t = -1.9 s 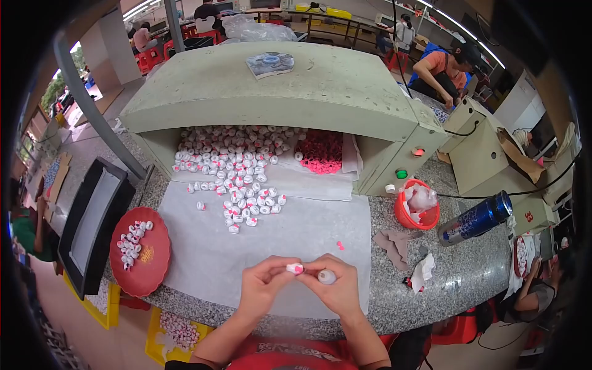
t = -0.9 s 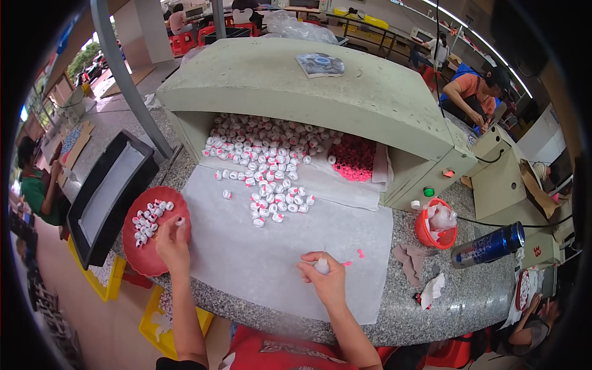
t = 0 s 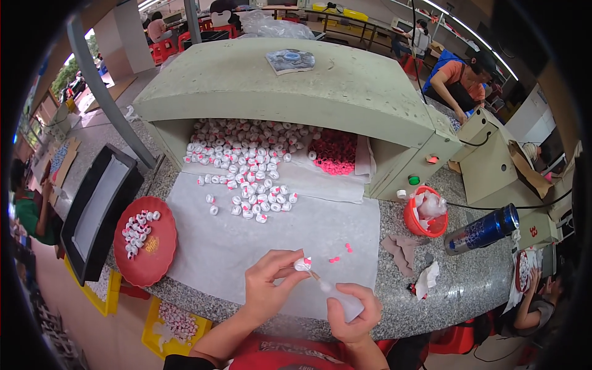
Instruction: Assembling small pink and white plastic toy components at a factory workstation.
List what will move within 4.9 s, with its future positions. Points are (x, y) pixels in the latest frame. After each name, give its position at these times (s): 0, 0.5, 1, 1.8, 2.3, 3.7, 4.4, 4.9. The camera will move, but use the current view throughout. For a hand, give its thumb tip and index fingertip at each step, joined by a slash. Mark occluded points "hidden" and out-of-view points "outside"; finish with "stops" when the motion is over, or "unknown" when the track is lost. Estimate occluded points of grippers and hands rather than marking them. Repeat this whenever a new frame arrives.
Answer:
translucent glue bottle: (344, 301) (342, 306) (336, 309) (343, 310) (345, 310) (360, 284) (342, 285) (338, 288)
white toy head with pink bow: (302, 265) (302, 267) (300, 268) (299, 268) (299, 268) (304, 269) (307, 276) (308, 279)
small pink plastic piece: (349, 248) (349, 248) (349, 248) (349, 248) (349, 248) (327, 281) (313, 276) (312, 282)
left hand: (301, 274)/(300, 249) (301, 276)/(300, 253) (296, 278)/(297, 257) (295, 278)/(296, 254) (295, 280)/(296, 254) (302, 279)/(303, 258) (301, 286)/(304, 266) (301, 285)/(305, 273)
right hand: (330, 300)/(341, 288) (328, 303)/(339, 290) (323, 306)/(331, 294) (328, 306)/(338, 294) (332, 306)/(340, 296) (331, 279)/(330, 275) (310, 284)/(315, 280) (310, 286)/(314, 276)

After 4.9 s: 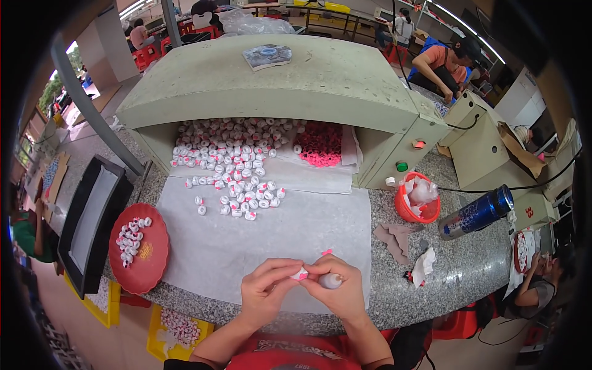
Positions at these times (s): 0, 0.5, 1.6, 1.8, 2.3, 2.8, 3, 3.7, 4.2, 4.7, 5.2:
translucent glue bottle: (331, 280) (331, 278) (321, 265) (307, 272) (342, 279) (332, 298) (330, 298) (421, 266) (347, 295) (352, 281) hidden
white toy head with pink bow: (300, 274) (297, 273) (148, 236) (157, 230) stops
white toy head with pink bow: (202, 210) (202, 210) (202, 210) (197, 210) (290, 255) (288, 261) (289, 263) (308, 271) (303, 268) (298, 264) (294, 268)
crumpled white tissue: (423, 266) (423, 266) (423, 266) (423, 266) (423, 266) (423, 266) (423, 266) (431, 256) (323, 265) (393, 242) (393, 242)
left hand: (294, 280)/(297, 267) (294, 275)/(297, 263) (161, 235)/(153, 226) (195, 220)/(188, 207) (287, 263)/(283, 241) (291, 270)/(284, 251) (291, 271)/(285, 253) (301, 281)/(300, 258) (320, 283)/(322, 265) (300, 275)/(291, 255) (297, 278)/(287, 259)
right hand: (302, 280)/(306, 270) (301, 281)/(306, 269) (296, 264)/(301, 258) (290, 274)/(298, 261) (330, 284)/(339, 267) (318, 296)/(327, 282) (317, 295)/(324, 281) (411, 264)/(418, 262) (343, 287)/(342, 280) (349, 286)/(355, 270) unknown

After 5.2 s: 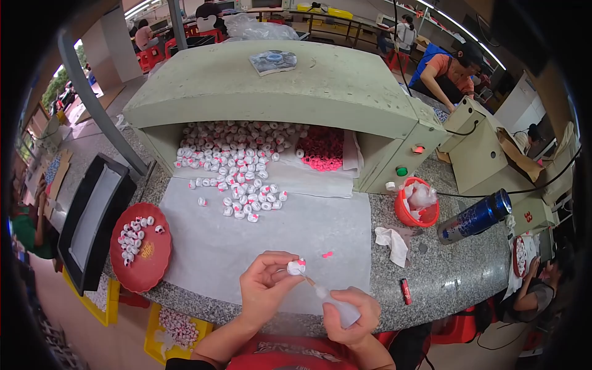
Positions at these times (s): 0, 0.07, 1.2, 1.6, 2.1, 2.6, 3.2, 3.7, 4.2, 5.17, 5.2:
translucent glue bottle: hidden hidden (346, 305) (344, 300) (332, 253) (338, 278) (334, 285) (333, 286) (327, 283) (297, 265) (298, 262)
white toy head with pink bow: (296, 267) (296, 267) (297, 267) (298, 267) (287, 262) (303, 267) (306, 273) (303, 275) (305, 267) (251, 253) (228, 244)
small pink plastic piece: (327, 254) (327, 254) (327, 254) (327, 254) (318, 263) (306, 274) (307, 277) (306, 279) (306, 271) hidden hidden
left hand: (299, 278)/(289, 259) (299, 278)/(289, 259) (295, 278)/(290, 258) (295, 278)/(291, 258) (287, 273)/(282, 255) (299, 279)/(300, 262) (299, 278)/(302, 268) (297, 279)/(301, 271) (294, 270)/(293, 253) (249, 263)/(247, 250) (226, 254)/(222, 242)

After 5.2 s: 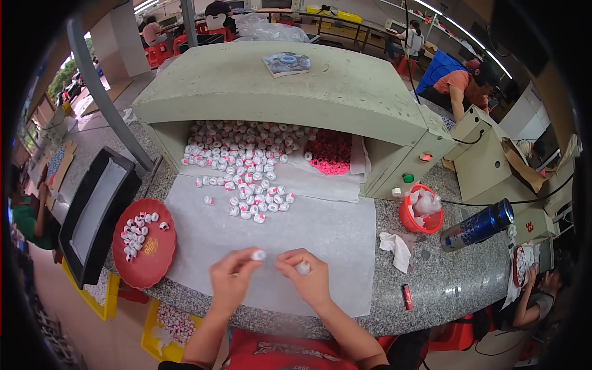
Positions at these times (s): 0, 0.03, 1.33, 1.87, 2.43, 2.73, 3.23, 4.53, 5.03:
translucent glue bottle: (302, 268) (304, 266) (364, 251) (360, 252) (347, 258) (348, 288) (337, 294) (340, 299) (344, 288)
white toy head with pink bow: (258, 255) (236, 246) (157, 230) stops
left hand: (254, 265)/(253, 252) (232, 256)/(229, 243) (329, 237)/(327, 232) (288, 231)/(289, 222) (292, 248)/(301, 234) (298, 266)/(298, 242) (298, 266)/(297, 241) (295, 272)/(297, 247) (294, 268)/(296, 242)
right hand: (289, 265)/(292, 261) (291, 261)/(294, 257) (352, 238)/(355, 240) (349, 242)/(352, 242) (337, 267)/(350, 247) (334, 289)/(349, 271) (324, 291)/(334, 279) (327, 295)/(336, 284) (334, 285)/(339, 274)

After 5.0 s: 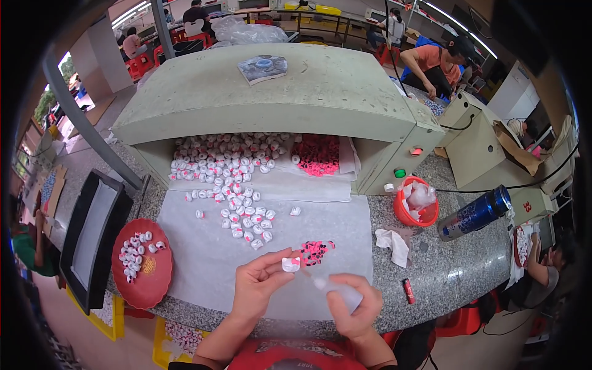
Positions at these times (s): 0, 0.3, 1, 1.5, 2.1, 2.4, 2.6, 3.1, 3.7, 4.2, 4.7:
translucent glue bottle: (342, 293) (337, 261) (338, 280) (334, 280) (332, 284) (336, 280) (334, 283) (301, 270) (320, 272) (330, 269) (339, 293)
white toy head with pink bow: (291, 265) (291, 260) (298, 264) (301, 274) (301, 275) (299, 269) (304, 275) (257, 261) (157, 236) hidden hidden
white toy head with pink bow: (256, 244) (256, 244) (256, 244) (256, 244) (256, 244) (256, 244) (256, 244) (256, 244) (256, 244) (274, 250) (301, 267)
left hand: (291, 276)/(290, 250) (289, 271)/(288, 247) (297, 274)/(296, 253) (297, 282)/(300, 263) (298, 280)/(301, 265) (297, 276)/(298, 261) (296, 282)/(296, 265) (246, 265)/(244, 254) (184, 242)/(176, 231) (271, 253)/(274, 242) (301, 275)/(299, 255)
right hand: (332, 291)/(336, 280) (329, 261)/(333, 251) (313, 277)/(315, 274) (307, 281)/(310, 272) (307, 281)/(310, 271) (310, 275)/(311, 267) (306, 283)/(310, 272) (282, 272)/(285, 268) (297, 273)/(300, 270) (319, 273)/(325, 263) (329, 294)/(338, 278)

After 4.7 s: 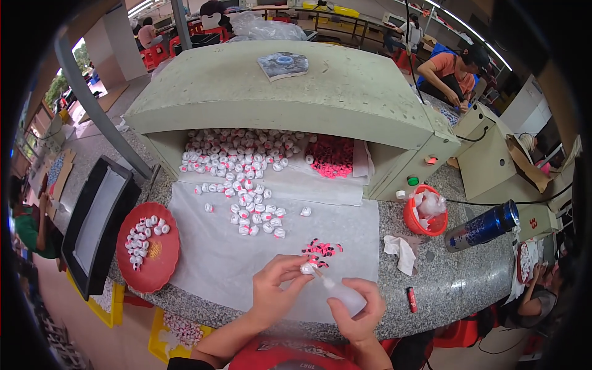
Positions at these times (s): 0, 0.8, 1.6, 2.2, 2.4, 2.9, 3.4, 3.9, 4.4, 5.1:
translucent glue bottle: (345, 297) (339, 305) (346, 307) (363, 277) (363, 248) (357, 262) (353, 284) (338, 284) (337, 287) (339, 283)
white toy head with pink bow: (308, 268) (304, 267) (304, 269) (299, 266) (302, 268) (303, 267) (306, 269) (306, 270) (308, 276) (308, 281)
left hand: (307, 276)/(307, 256) (303, 276)/(293, 255) (301, 280)/(296, 256) (297, 278)/(293, 256) (300, 278)/(297, 257) (301, 278)/(300, 256) (306, 279)/(305, 260) (301, 279)/(302, 263) (303, 283)/(306, 269) (301, 287)/(303, 269)
right hand: (334, 297)/(345, 281) (328, 301)/(335, 290) (333, 303)/(341, 292) (356, 276)/(358, 265) (354, 249)/(357, 244) (333, 264)/(334, 259) (323, 280)/(325, 276) (311, 277)/(315, 270) (312, 283)/(315, 273) (310, 286)/(314, 272)

